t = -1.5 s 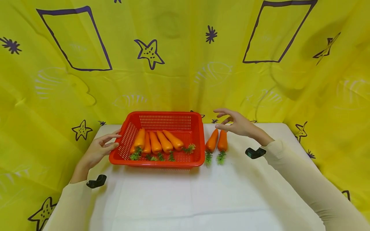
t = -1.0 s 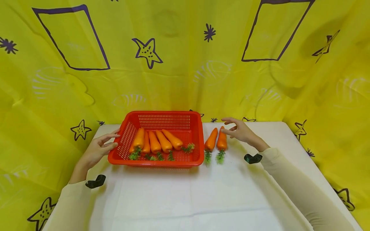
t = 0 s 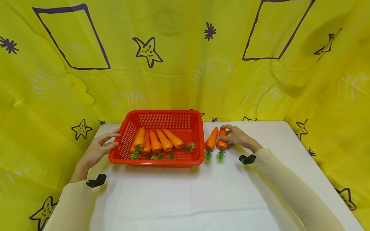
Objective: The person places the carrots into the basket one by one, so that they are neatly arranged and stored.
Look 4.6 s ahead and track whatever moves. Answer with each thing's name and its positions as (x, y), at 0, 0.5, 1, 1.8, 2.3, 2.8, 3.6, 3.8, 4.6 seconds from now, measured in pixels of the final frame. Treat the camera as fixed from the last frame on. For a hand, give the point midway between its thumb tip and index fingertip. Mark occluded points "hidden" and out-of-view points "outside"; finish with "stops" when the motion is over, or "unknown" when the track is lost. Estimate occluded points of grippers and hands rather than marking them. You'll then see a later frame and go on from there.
orange carrot with green leaves: (222, 140) (223, 141) (226, 135) (235, 121) (233, 121) (220, 120) (178, 124) (169, 127) (153, 138)
right hand: (223, 134) (223, 134) (227, 130) (237, 116) (234, 116) (220, 115) (175, 119) (166, 123) (150, 133)

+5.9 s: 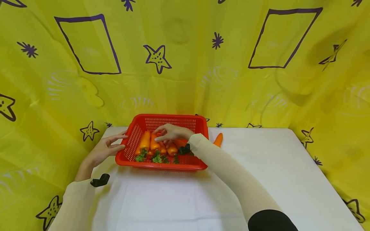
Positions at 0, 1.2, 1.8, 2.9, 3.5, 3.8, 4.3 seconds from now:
right hand: (156, 137) (207, 128) (216, 128) (217, 142) (216, 144) (217, 144) (223, 140)

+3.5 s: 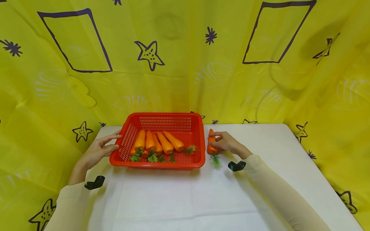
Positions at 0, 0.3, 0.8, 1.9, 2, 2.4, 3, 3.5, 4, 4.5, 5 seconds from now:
orange carrot with green leaves: (212, 143) (213, 143) (218, 140) (231, 132) (230, 131) (208, 128) (177, 133) (167, 136) (161, 139) stops
right hand: (212, 141) (213, 141) (219, 137) (233, 130) (231, 129) (208, 125) (175, 131) (164, 134) (158, 136) stops

